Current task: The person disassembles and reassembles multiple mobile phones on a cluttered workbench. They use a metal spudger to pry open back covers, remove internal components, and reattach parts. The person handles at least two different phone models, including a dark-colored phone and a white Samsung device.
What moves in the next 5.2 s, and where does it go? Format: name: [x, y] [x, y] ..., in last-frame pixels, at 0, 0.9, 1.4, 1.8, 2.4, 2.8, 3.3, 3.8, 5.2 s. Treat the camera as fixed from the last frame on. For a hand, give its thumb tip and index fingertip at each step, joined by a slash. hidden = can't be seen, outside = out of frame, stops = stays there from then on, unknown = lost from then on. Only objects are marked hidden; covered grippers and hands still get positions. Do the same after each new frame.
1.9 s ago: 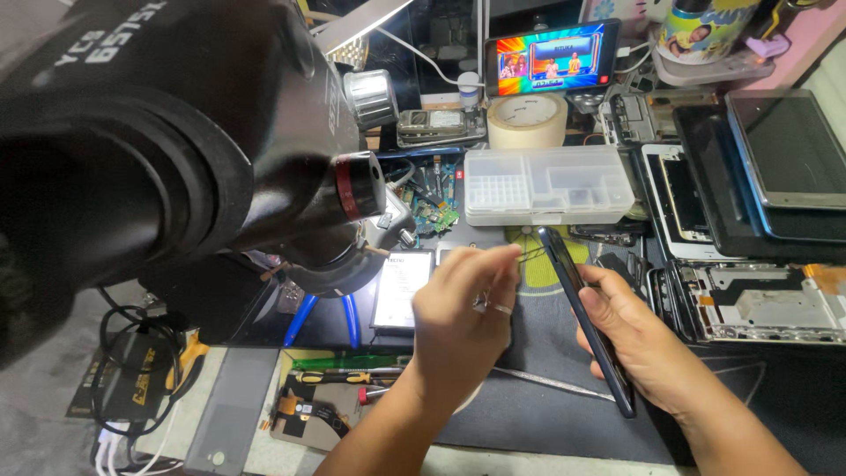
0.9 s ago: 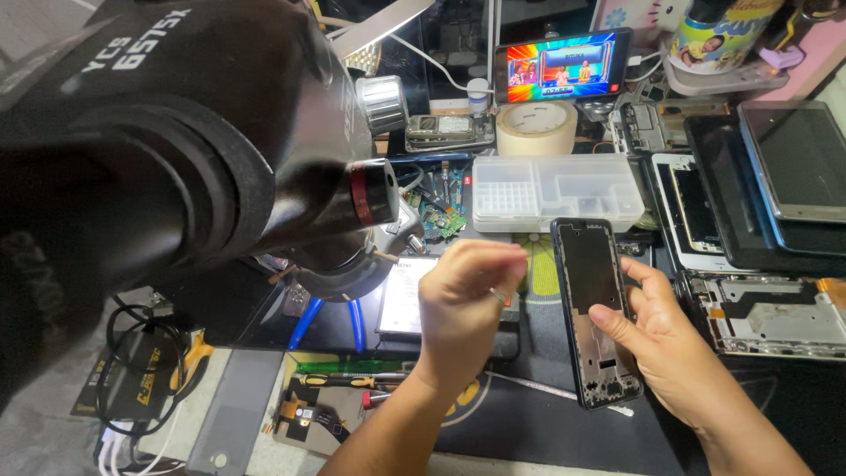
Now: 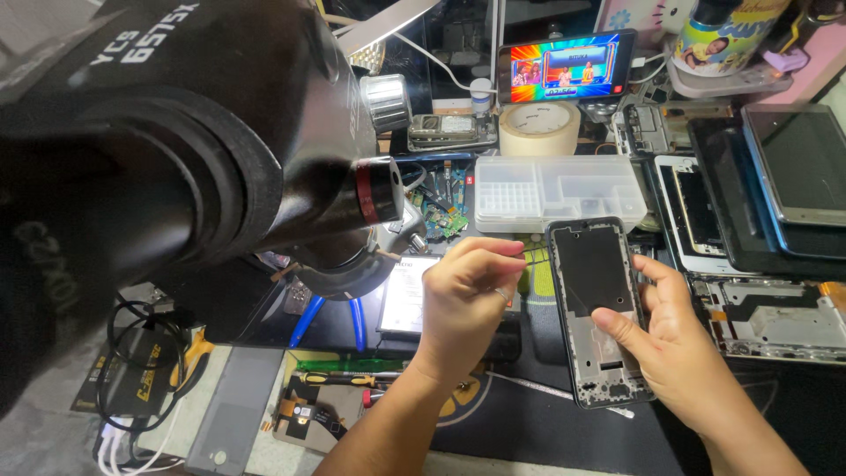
dark phone frame: [598, 311] [592, 316] [600, 317] [594, 318] [586, 333] [589, 332] [588, 340] [591, 333] [602, 334]
left hand: [517, 275]/[521, 266] [533, 277]/[519, 233] [540, 289]/[531, 232] [547, 288]/[531, 229] [535, 291]/[553, 252] [531, 295]/[554, 250] [547, 303]/[571, 255] [565, 311]/[581, 272] [559, 311]/[569, 263]
right hand: [603, 312]/[630, 258] [595, 322]/[625, 263] [607, 311]/[620, 268] [600, 312]/[614, 270] [597, 320]/[596, 282] [600, 321]/[594, 287] [595, 320]/[587, 288] [600, 322]/[594, 289] [607, 319]/[604, 284]

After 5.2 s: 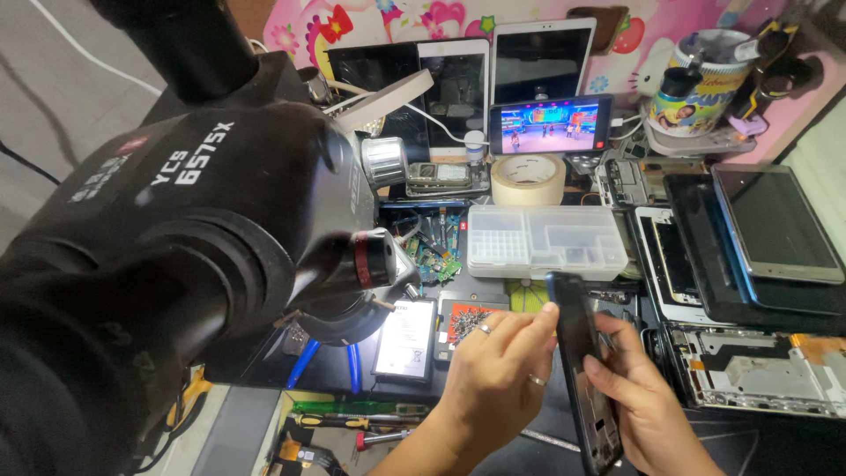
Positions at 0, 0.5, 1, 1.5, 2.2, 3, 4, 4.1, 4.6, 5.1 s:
dark phone frame: [584, 370] [580, 339] [582, 325] [512, 152] [430, 166] [507, 151] [424, 181] [412, 189] [432, 191] [432, 191]
left hand: [541, 350]/[549, 307] [542, 353]/[543, 319] [555, 345]/[539, 316] [563, 365]/[562, 359] [561, 363]/[556, 364] [549, 358]/[553, 358] [558, 355]/[562, 350] [554, 356]/[563, 352] [555, 363]/[564, 353] [636, 419]/[636, 401]
right hand: [590, 355]/[587, 320] [643, 352]/[674, 296] [599, 363]/[608, 311] [553, 168]/[534, 151] [436, 177]/[428, 161] [525, 136]/[517, 130] [426, 189]/[416, 172] [426, 196]/[414, 174] [458, 177]/[453, 162] outside

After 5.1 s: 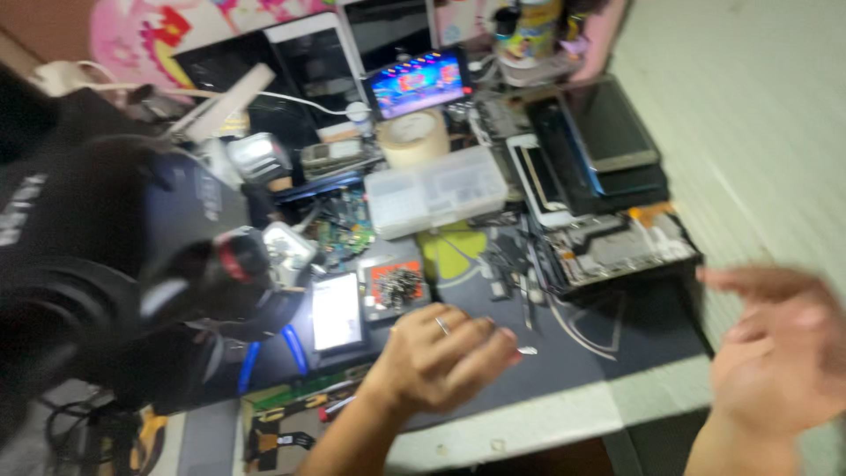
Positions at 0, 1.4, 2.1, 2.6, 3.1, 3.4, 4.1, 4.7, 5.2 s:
white Samsung phone: [609, 123] [624, 124] [427, 255] [440, 312] [502, 239] [486, 243] [490, 255] stops
gold phone back cover: hidden hidden [424, 260] [434, 316] [493, 244] [479, 248] [485, 258] stops
metal spudger: [525, 350] [525, 350] [525, 350] [525, 350] [525, 350] [485, 366] [476, 382] [451, 405] [460, 395]
left hand: [509, 353]/[503, 340] [616, 165]/[625, 136] [349, 306]/[380, 289] [346, 297]/[369, 285] [438, 357]/[437, 352] [465, 393]/[461, 386] [474, 392]/[474, 383] [465, 389]/[454, 387] [470, 384]/[457, 382]
right hand: [796, 303]/[743, 317] [630, 306]/[637, 298] [475, 258]/[492, 208] [527, 273]/[418, 296] [513, 253]/[475, 216] [526, 229]/[452, 219] [517, 243]/[466, 225] [528, 233]/[464, 222] [527, 238]/[468, 223]

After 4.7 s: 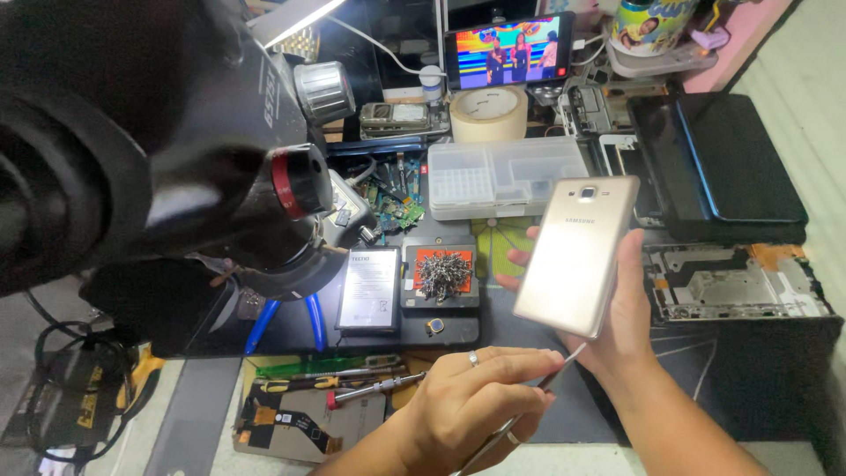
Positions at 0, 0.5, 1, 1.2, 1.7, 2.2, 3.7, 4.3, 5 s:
white Samsung phone: [578, 257] [581, 255] [602, 251] [611, 250] [577, 273] [567, 274] [546, 281] [555, 289] [565, 293]
gold phone back cover: [576, 257] [582, 256] [604, 250] [613, 249] [578, 272] [575, 269] [455, 252] [507, 275] [504, 282]
metal spudger: [520, 414] [530, 408] [515, 413] [556, 380] [523, 407] [488, 410] hidden [506, 379] [469, 386]
left hand: [543, 398]/[535, 393] [547, 394]/[537, 388] [548, 389]/[534, 387] [551, 400]/[530, 404] [540, 389]/[535, 383] [521, 366]/[515, 363] [467, 348]/[467, 335] [520, 389]/[531, 370] [504, 379]/[518, 369]
right hand: [646, 232]/[556, 209] [646, 237]/[562, 211] [656, 245]/[580, 208] [662, 248]/[585, 211] [641, 258]/[544, 236] [620, 258]/[547, 232] [574, 279]/[527, 270] [543, 300]/[535, 273] [580, 262]/[531, 255]

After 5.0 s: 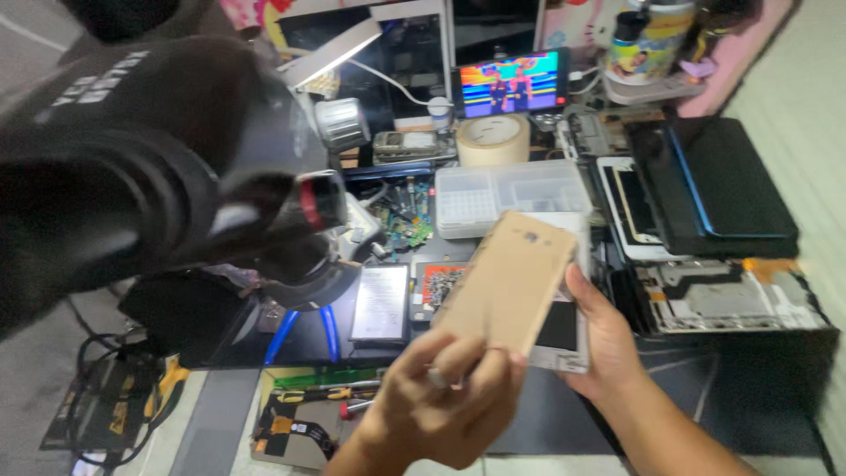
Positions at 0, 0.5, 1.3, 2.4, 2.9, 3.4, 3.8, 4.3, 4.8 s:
white Samsung phone: [562, 301] [528, 287] [513, 310] [531, 296] [529, 305] [531, 305] [537, 313] [536, 311] [544, 288]
gold phone back cover: [505, 291] [628, 290] [724, 375] stops
metal spudger: [473, 390] [500, 469] outside [472, 293] [448, 302] [449, 341] [446, 344] [449, 351] [456, 347]
left hand: [502, 374]/[513, 364] [540, 369]/[537, 351] [674, 432]/[662, 420] [452, 322]/[473, 335] [473, 315]/[470, 306] [489, 329]/[484, 298] [489, 325]/[482, 300] [496, 331]/[486, 308] [502, 327]/[493, 303]
right hand: [575, 273]/[531, 267] [565, 269]/[510, 274] [536, 301]/[488, 278] [576, 264]/[507, 264] [569, 268]/[504, 265] [570, 267]/[504, 268] [584, 280]/[524, 280] [584, 279]/[513, 278] [597, 261]/[518, 260]

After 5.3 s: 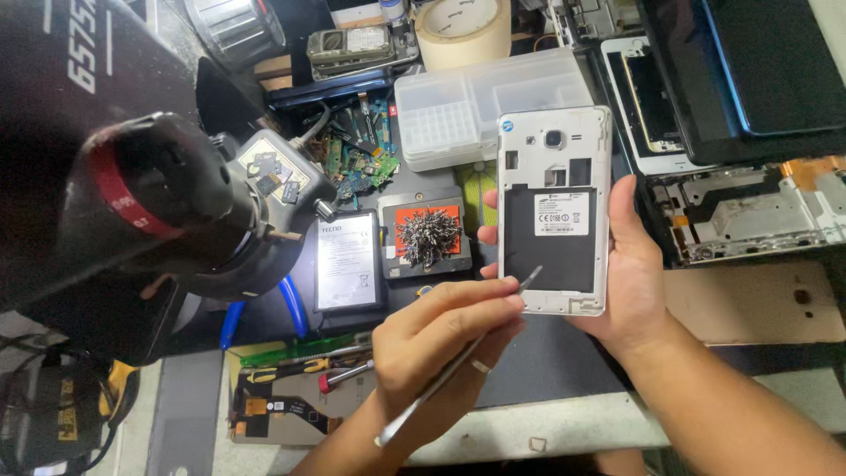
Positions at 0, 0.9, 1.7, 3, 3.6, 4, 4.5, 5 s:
white Samsung phone: [554, 212] [571, 200] [578, 193] [555, 227] [555, 230] [588, 219] [582, 214] [590, 219]
metal spudger: [459, 357] [488, 397] [514, 403] [507, 387] [474, 355] [466, 368] [468, 378] [472, 376]
left hand: [523, 322]/[516, 300] [523, 358]/[528, 345] [538, 361]/[532, 347] [535, 357]/[540, 345] [537, 327]/[527, 312] [535, 324]/[522, 312] [524, 315]/[513, 306] [521, 305]/[510, 299]
right hand: [639, 175]/[520, 172] [640, 161]/[537, 153] [665, 160]/[547, 151] [626, 183]/[515, 193] [626, 203]/[516, 202] [630, 222]/[567, 161] [597, 217]/[590, 196] [580, 214]/[600, 191]

